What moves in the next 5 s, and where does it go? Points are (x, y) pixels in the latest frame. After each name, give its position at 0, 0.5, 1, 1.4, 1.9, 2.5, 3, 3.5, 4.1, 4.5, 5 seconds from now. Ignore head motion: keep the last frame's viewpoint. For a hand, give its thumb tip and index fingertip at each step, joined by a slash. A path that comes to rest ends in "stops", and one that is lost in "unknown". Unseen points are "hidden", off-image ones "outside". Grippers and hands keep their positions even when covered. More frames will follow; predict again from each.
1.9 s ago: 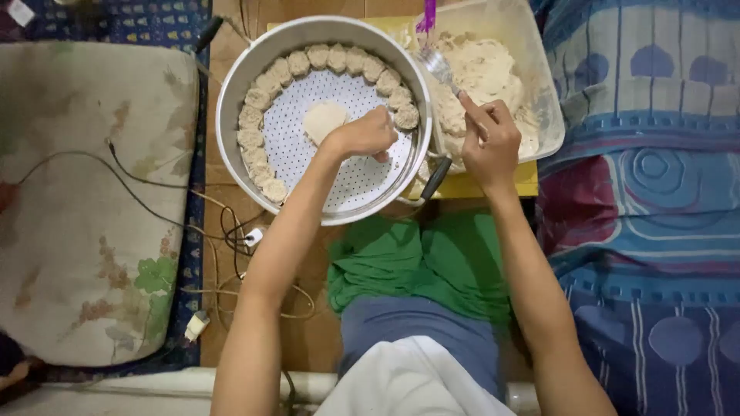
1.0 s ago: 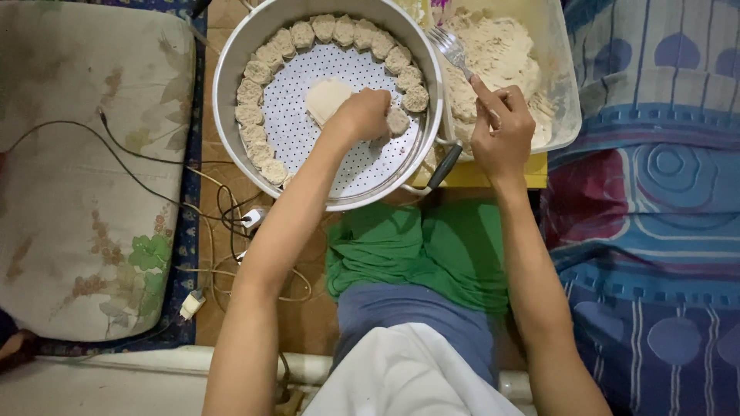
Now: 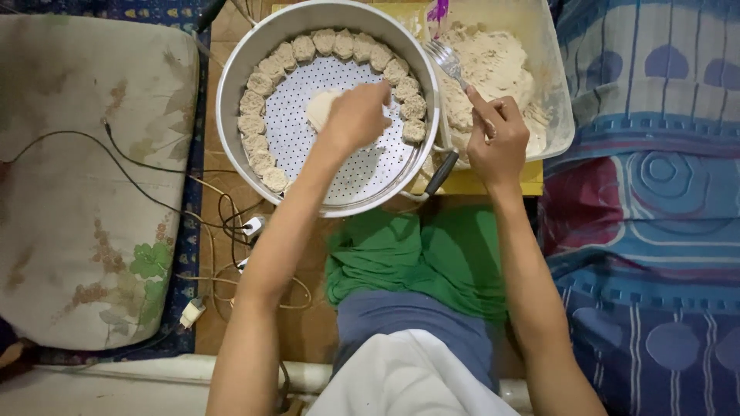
metal fork: (460, 79) (459, 82) (458, 80) (458, 80) (468, 71) (544, 84) (517, 88) (512, 87) (523, 87) (523, 95) (438, 88)
square dumpling wrapper: hidden (334, 111) (331, 108) (312, 88) (367, 28) (373, 57) (381, 61) (387, 65) (389, 73) (393, 75) (402, 79)
left hand: (391, 123)/(385, 110) (335, 139)/(322, 117) (327, 129)/(319, 114) (304, 84)/(304, 93) (370, 18)/(381, 14) (378, 40)/(386, 26) (388, 44)/(396, 32) (394, 44)/(410, 39) (398, 49)/(410, 41) (399, 50)/(416, 46) (382, 37)/(428, 47)
right hand: (479, 109)/(469, 88) (477, 108)/(466, 90) (478, 108)/(467, 90) (477, 112)/(466, 88) (483, 104)/(474, 83) (570, 87)/(574, 98) (535, 82)/(541, 86) (532, 99)/(531, 108) (540, 94)/(533, 94) (537, 103)/(534, 99) (466, 114)/(449, 91)

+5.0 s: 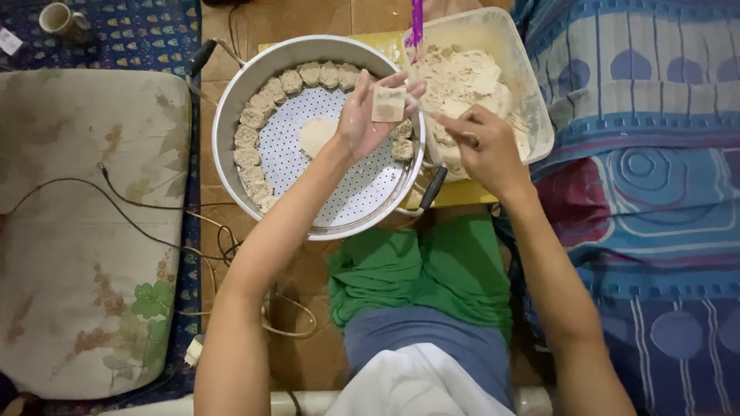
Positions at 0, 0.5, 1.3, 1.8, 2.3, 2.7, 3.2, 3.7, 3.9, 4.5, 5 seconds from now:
metal fork: (423, 110) (428, 117) (499, 105) (488, 103) (490, 101) (493, 105) (448, 103) (422, 112) (424, 112) (435, 109) (438, 109)
left hand: (366, 68)/(410, 73) (399, 100)/(407, 70) (393, 98)/(401, 83) (395, 102)/(401, 81) (393, 96)/(402, 83) (396, 95)/(404, 84) (392, 95)/(400, 77) (383, 84)/(403, 74) (390, 92)/(401, 71) (388, 91)/(398, 71) (383, 87)/(395, 74)
right hand: (452, 131)/(434, 112) (459, 130)/(439, 121) (525, 101)/(532, 113) (514, 98)/(511, 112) (513, 102)/(499, 108) (504, 109)/(498, 106) (466, 118)/(458, 104) (454, 137)/(430, 117) (458, 138)/(432, 117) (470, 134)/(445, 115) (468, 134)/(448, 114)

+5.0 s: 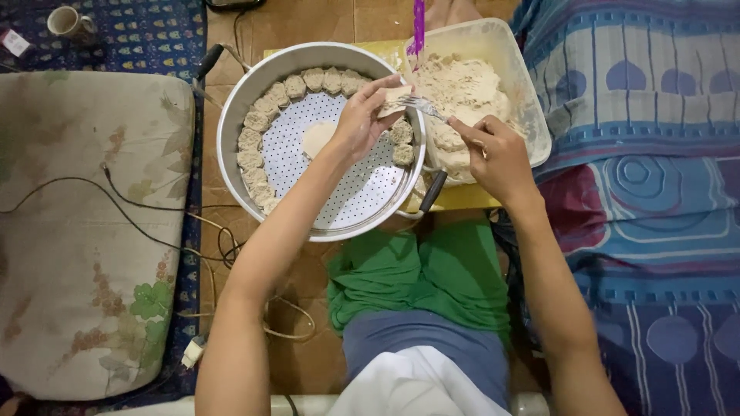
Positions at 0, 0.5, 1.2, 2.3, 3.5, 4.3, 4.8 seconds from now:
metal fork: (439, 114) (497, 104) (485, 102) (449, 109) (477, 108) stops
square dumpling wrapper: (393, 101) (386, 101) (385, 110) (399, 111) (376, 123) stops
left hand: (385, 92)/(398, 80) (393, 99)/(395, 81) (393, 116)/(398, 84) (395, 84)/(414, 80) (387, 116)/(386, 91) (380, 112)/(386, 95) (377, 112)/(383, 94)
right hand: (468, 139)/(449, 120) (526, 124)/(504, 109) (499, 97)/(510, 102) (473, 132)/(462, 115) (494, 101)/(500, 109) (480, 113)/(479, 107) (483, 114)/(482, 107)

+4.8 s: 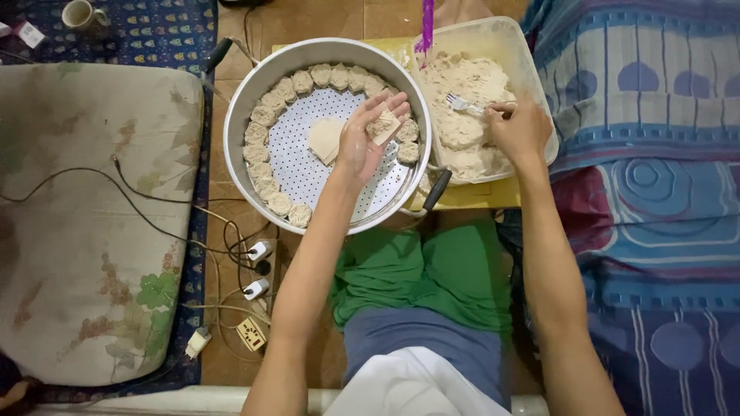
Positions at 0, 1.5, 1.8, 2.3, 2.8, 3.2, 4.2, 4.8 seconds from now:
metal fork: (479, 109) (428, 130) (433, 125) (425, 122) (424, 125) (469, 90) (478, 102) (481, 85)
left hand: (382, 108)/(389, 90) (379, 112)/(378, 81) (378, 107)/(377, 79) (376, 103)/(374, 78) (379, 101)/(380, 76) (372, 103)/(373, 81) (382, 111)/(380, 83) (368, 99)/(379, 84)
right hand: (489, 112)/(488, 106) (463, 143)/(438, 137) (468, 141)/(446, 133) (464, 147)/(436, 133) (463, 142)/(433, 133) (500, 120)/(480, 101) (503, 105)/(507, 116) (492, 96)/(490, 89)

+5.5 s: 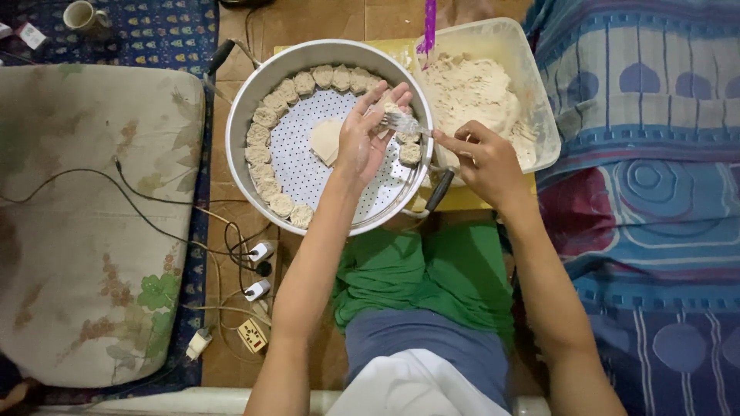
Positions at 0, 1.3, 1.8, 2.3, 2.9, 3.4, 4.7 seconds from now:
metal fork: (424, 132) (441, 126) (486, 93) (481, 91) (482, 89) (482, 87) (433, 120)
left hand: (384, 113)/(386, 83) (384, 105)/(386, 83) (381, 102)/(388, 86) (382, 110)/(388, 87) (379, 109)/(384, 86) (379, 109)/(385, 87) (373, 108)/(370, 76)
right hand: (460, 146)/(434, 136) (487, 150)/(451, 134) (512, 113)/(495, 98) (508, 90)/(508, 102) (491, 88)/(490, 96) (493, 88)/(490, 91) (457, 140)/(441, 126)

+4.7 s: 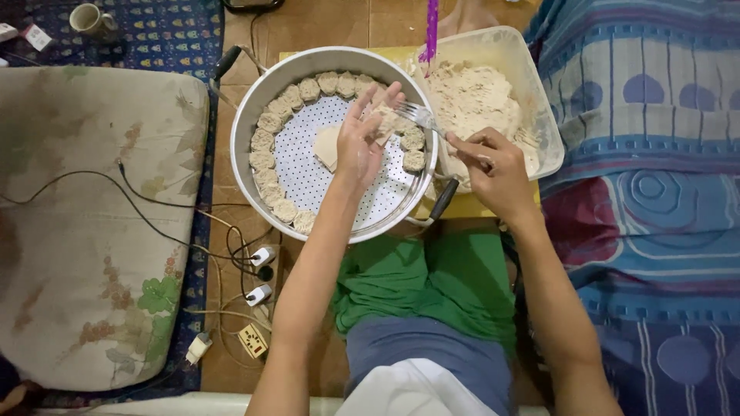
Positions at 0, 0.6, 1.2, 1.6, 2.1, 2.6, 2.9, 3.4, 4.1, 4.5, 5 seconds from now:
metal fork: (439, 129) (428, 132) (491, 96) (501, 98) (494, 96) (493, 94) (494, 94) (492, 87) (422, 139) (431, 143) (426, 144)
left hand: (379, 116)/(376, 84) (380, 118)/(373, 85) (373, 110)/(368, 84) (382, 116)/(368, 87) (383, 117)/(377, 88) (384, 117)/(378, 89) (381, 114)/(377, 88) (382, 116)/(375, 87) (374, 102)/(385, 88) (389, 119)/(383, 90) (379, 118)/(367, 85)
right hand: (462, 150)/(447, 136) (455, 149)/(435, 140) (510, 118)/(496, 104) (513, 95)/(527, 95) (511, 95)/(513, 110) (501, 104)/(501, 113) (503, 103)/(502, 103) (497, 93)/(498, 90) (463, 159)/(431, 143) (462, 152)/(440, 147) (474, 165)/(436, 150)

